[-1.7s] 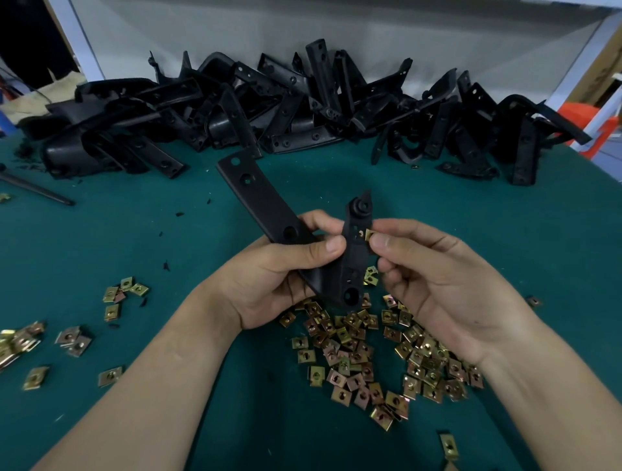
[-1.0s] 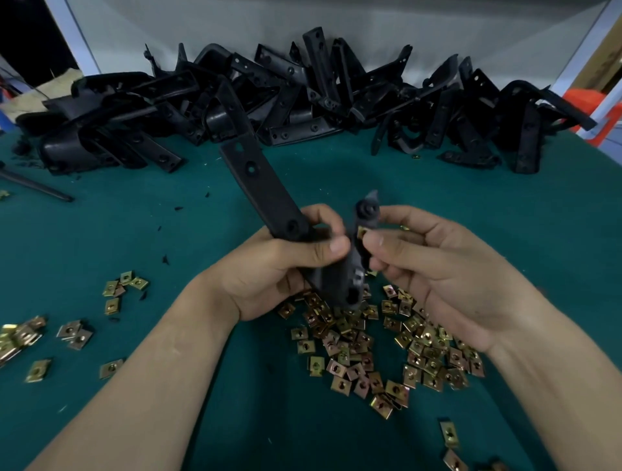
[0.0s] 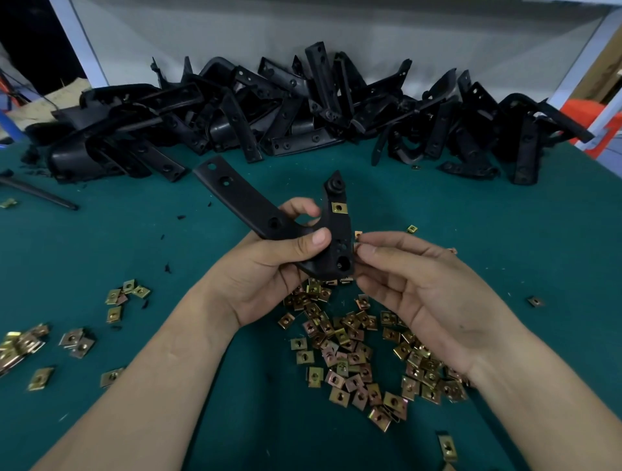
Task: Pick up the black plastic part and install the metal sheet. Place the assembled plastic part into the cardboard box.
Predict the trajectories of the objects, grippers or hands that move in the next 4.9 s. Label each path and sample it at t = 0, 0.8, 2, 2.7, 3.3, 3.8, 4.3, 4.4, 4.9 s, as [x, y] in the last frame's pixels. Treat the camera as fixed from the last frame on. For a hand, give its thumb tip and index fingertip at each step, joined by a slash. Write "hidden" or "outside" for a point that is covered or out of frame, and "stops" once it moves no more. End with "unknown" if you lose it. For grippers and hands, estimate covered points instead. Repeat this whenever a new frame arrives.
black plastic bracket: [282, 227] [283, 229] [289, 229] [378, 220] outside hidden hidden hidden hidden
brass metal clip: [339, 208] [341, 210] [349, 213] [439, 192] outside hidden hidden hidden hidden
brass metal clip: [357, 247] [354, 250] [351, 254] [603, 356] outside hidden hidden hidden hidden
left hand: [332, 239]/[321, 212] [333, 243]/[319, 223] [338, 246]/[316, 230] [307, 212]/[306, 172] outside outside outside outside [281, 218]/[290, 207]
right hand: [366, 255]/[355, 241] [362, 259]/[358, 251] [357, 255]/[343, 256] [424, 220]/[434, 183] outside unknown

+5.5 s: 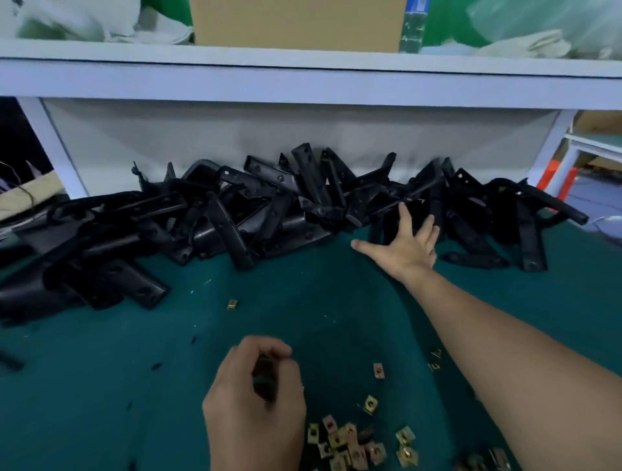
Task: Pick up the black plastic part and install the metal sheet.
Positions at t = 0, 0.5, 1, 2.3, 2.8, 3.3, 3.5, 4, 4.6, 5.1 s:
bunch of black plastic brackets: [381, 204] [370, 212] [371, 224] [346, 239] [368, 297] [403, 347] [457, 366] stops
black plastic bracket: hidden hidden hidden hidden [242, 341] [238, 427] [299, 399] [363, 329] [244, 391] [261, 398]
left hand: [286, 361]/[297, 359] [290, 363]/[301, 362] [332, 288]/[315, 257] [332, 249]/[318, 238] [327, 311]/[313, 290] [324, 324]/[331, 302] [348, 383]/[382, 345] [361, 406]/[395, 381] [322, 354]/[338, 329] [339, 364]/[359, 346]
right hand: [350, 243]/[402, 204] [354, 248]/[356, 237] [345, 264]/[385, 213] [348, 267]/[349, 244] [341, 341]/[347, 302] [381, 360]/[381, 303] [425, 333]/[398, 326] [444, 367]/[433, 356] outside [366, 470]/outside

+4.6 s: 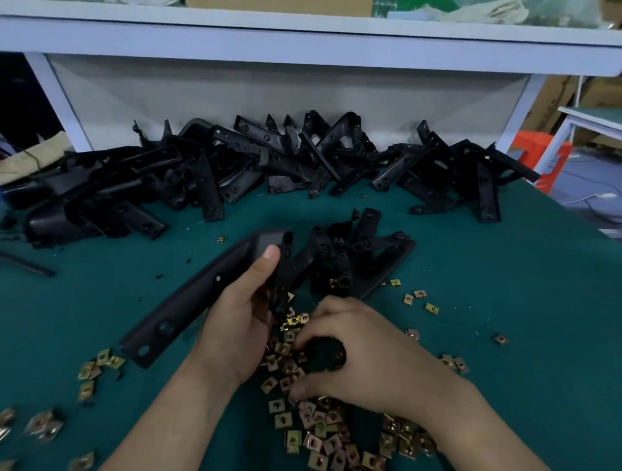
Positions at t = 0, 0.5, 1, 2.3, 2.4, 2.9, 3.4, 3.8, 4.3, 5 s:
black plastic bracket: [222, 274] [233, 277] [237, 279] [250, 285] [250, 284] [255, 285] [251, 286] [217, 279] [231, 278] [234, 280]
brass metal clip: hidden [302, 328] [334, 276] [332, 274] [330, 274] [331, 286] [320, 285] [283, 256] [299, 261] [299, 253]
brass metal clip: hidden hidden hidden hidden hidden hidden hidden hidden [321, 311] [305, 293]
left hand: [277, 249]/[296, 242] [288, 254]/[309, 251] [289, 257]/[312, 248] [300, 265]/[324, 258] [300, 264]/[324, 257] [308, 274]/[331, 268] [309, 277]/[334, 274] [273, 252]/[287, 254] [282, 257]/[305, 254] [278, 263]/[313, 261]
right hand: [283, 397]/[287, 343] [304, 323]/[304, 335] [329, 280]/[330, 275] [326, 283]/[330, 258] [326, 284]/[328, 259] [331, 296]/[329, 262] [322, 296]/[317, 271] [313, 351]/[306, 336] [327, 313]/[320, 312] [314, 296]/[308, 290]

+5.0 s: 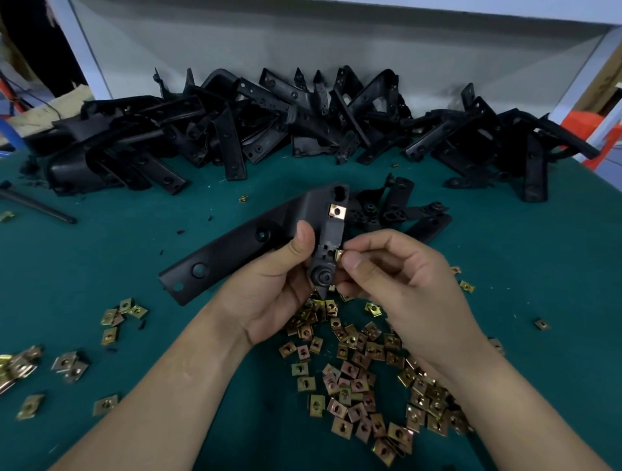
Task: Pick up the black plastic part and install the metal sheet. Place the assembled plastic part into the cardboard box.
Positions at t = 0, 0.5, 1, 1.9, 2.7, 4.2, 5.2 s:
black plastic bracket: [264, 234] [269, 235] [278, 237] [429, 224] hidden hidden hidden
brass metal clip: [337, 211] [341, 211] [353, 217] [541, 223] hidden hidden hidden
black plastic bracket: hidden hidden hidden hidden hidden [315, 238] [265, 228]
left hand: [317, 217]/[349, 223] [320, 219]/[356, 225] [325, 227]/[359, 233] [410, 238]/[391, 204] unknown
right hand: [349, 260]/[342, 253] [347, 259]/[350, 247] [346, 261]/[345, 247] [495, 248]/[509, 225] unknown

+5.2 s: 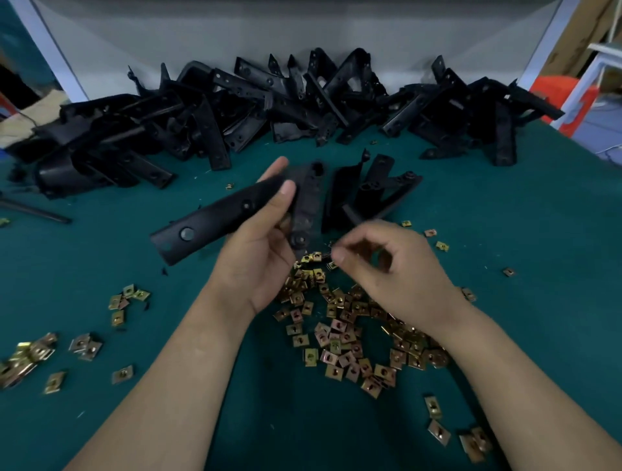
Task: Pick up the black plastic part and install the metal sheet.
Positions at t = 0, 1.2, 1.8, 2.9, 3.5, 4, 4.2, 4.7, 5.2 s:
black plastic bracket: [250, 206] [240, 206] [240, 206] [270, 210] [273, 211] [272, 211] [274, 213] [279, 221] [241, 203]
brass metal clip: hidden [338, 292] [331, 263] [345, 238] [347, 219] [347, 218] [348, 218] [348, 232] [302, 180]
left hand: [294, 190]/[295, 164] [292, 192]/[308, 188] [292, 190]/[310, 187] [313, 208]/[324, 181] [318, 205]/[328, 182] [318, 204]/[328, 182] [323, 209]/[328, 182] [331, 232]/[339, 197] [281, 192]/[285, 170]
right hand: [332, 255]/[333, 254] [338, 290]/[330, 293] [337, 267]/[327, 253] [354, 234]/[349, 239] [358, 227]/[344, 217] [358, 226]/[346, 220] [359, 224]/[347, 218] [356, 236]/[372, 217] [348, 250]/[342, 234]

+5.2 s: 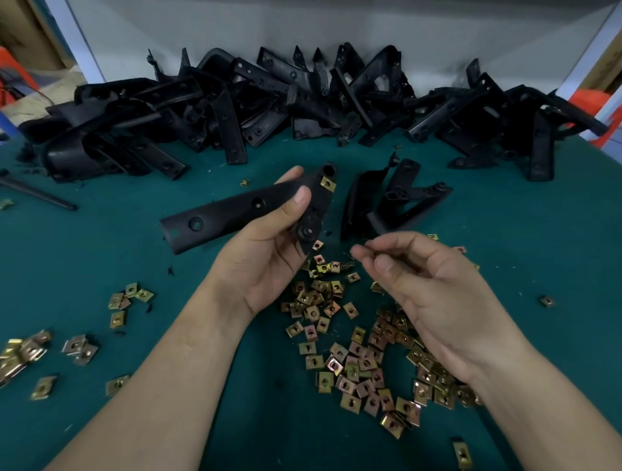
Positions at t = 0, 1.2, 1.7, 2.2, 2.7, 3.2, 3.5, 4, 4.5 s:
black plastic bracket: [259, 204] [294, 214] [308, 218] [307, 221] [308, 222] [313, 221] [312, 222] [312, 219] [276, 202]
brass metal clip: [328, 184] [375, 211] [390, 219] [391, 217] [389, 218] [395, 214] [398, 225] [397, 232] [352, 184]
brass metal clip: [370, 256] [359, 251] [367, 250] [367, 252] [365, 254] [375, 250] [370, 260] [368, 265] [396, 254]
left hand: [306, 196]/[310, 171] [347, 224]/[352, 184] [359, 237]/[363, 189] [362, 231]/[364, 183] [362, 230]/[371, 187] [370, 227]/[392, 228] [371, 228]/[392, 230] [374, 237]/[387, 240] [331, 201]/[347, 206]
right hand: [374, 265]/[368, 247] [375, 260]/[381, 243] [378, 256]/[376, 233] [371, 256]/[362, 229] [361, 261]/[357, 238] [380, 257]/[367, 252] [368, 263]/[358, 259] [366, 266]/[351, 264] [392, 263]/[395, 260]

